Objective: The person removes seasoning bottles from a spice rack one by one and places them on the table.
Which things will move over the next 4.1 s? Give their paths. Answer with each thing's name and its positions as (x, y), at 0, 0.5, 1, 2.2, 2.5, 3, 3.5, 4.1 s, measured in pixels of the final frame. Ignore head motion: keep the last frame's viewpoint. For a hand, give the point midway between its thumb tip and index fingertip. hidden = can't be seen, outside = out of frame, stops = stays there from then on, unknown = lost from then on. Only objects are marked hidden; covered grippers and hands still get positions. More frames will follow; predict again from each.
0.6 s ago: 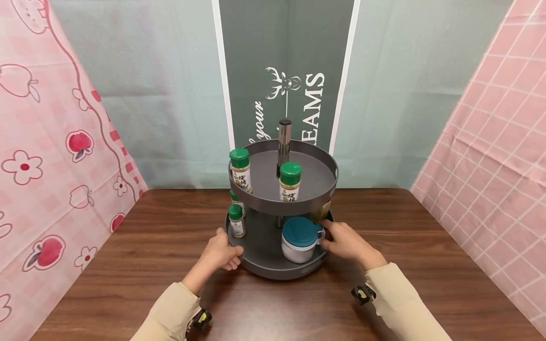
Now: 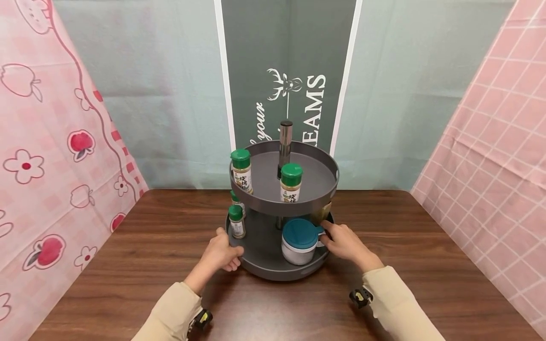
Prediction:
white seasoning pot with teal lid: (300, 241) (300, 241) (297, 241) (290, 233) (291, 233) (303, 232) (317, 227) (344, 217)
right hand: (328, 238) (327, 237) (326, 238) (320, 235) (321, 234) (333, 234) (347, 230) (374, 226)

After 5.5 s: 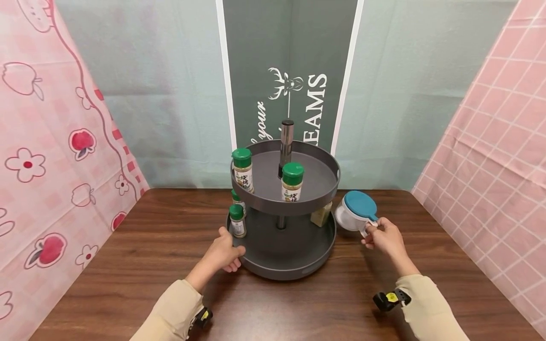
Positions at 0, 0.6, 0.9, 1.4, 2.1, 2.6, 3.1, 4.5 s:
left hand: (240, 247) (240, 247) (239, 247) (240, 247) (239, 247) (239, 245) (245, 241) (274, 273)
right hand: (377, 230) (378, 234) (378, 237) (376, 237) (374, 239) (379, 238) (381, 246) (351, 264)

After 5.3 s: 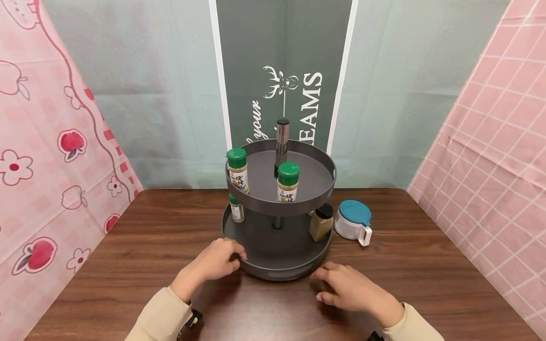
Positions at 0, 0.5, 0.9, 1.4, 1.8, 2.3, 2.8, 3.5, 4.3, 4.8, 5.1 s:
green-capped seasoning bottle: hidden hidden hidden hidden hidden hidden (324, 208) (326, 219) stops
left hand: (244, 264) (241, 261) (251, 262) (278, 271) (278, 272) (274, 272) (258, 270) (242, 261) (259, 266) (278, 272) (287, 273)
right hand: (321, 292) (313, 298) (321, 292) (339, 272) (348, 267) (341, 275) (321, 292) (301, 305) (311, 297) (329, 283) (339, 274)

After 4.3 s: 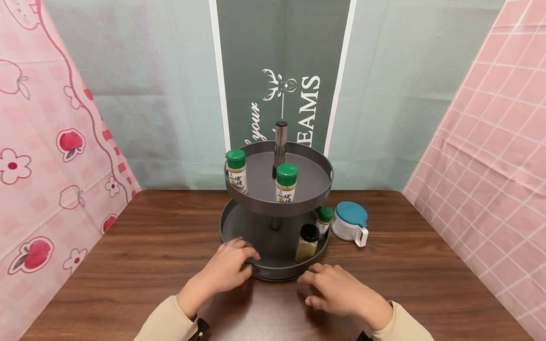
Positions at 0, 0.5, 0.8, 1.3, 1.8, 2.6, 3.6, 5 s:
green-capped seasoning bottle: (323, 221) (323, 221) (323, 221) (323, 221) (323, 221) (321, 233) (315, 241) (311, 243)
left hand: (257, 266) (275, 272) (285, 273) (290, 271) (288, 270) (267, 270) (253, 267) (243, 246)
right hand: (309, 297) (326, 283) (336, 274) (343, 259) (344, 256) (330, 271) (318, 286) (318, 272)

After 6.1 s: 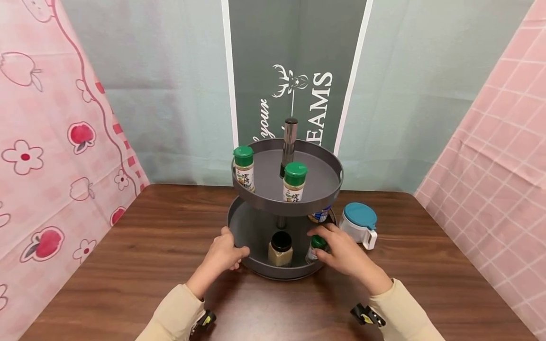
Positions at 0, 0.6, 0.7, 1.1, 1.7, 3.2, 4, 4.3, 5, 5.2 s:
green-capped seasoning bottle: (316, 248) (314, 248) (314, 249) (314, 248) (315, 249) (327, 237) (356, 240) (369, 243) (394, 245) (395, 240)
right hand: (317, 245) (315, 247) (315, 246) (315, 246) (316, 246) (330, 234) (358, 236) (371, 240) (400, 242) (401, 235)

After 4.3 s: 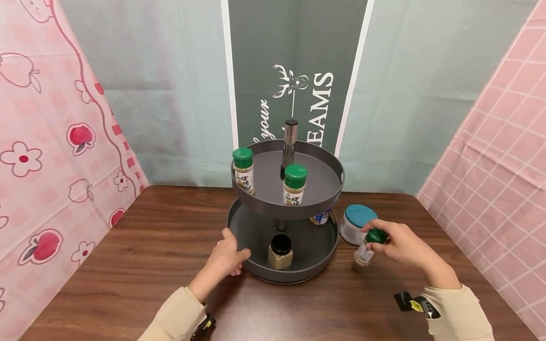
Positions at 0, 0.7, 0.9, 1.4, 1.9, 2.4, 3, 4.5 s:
green-capped seasoning bottle: (370, 246) (396, 248) (397, 243) stops
right hand: (372, 243) (402, 244) (403, 238) (399, 236) (399, 237) (401, 234) (397, 237) (326, 256)

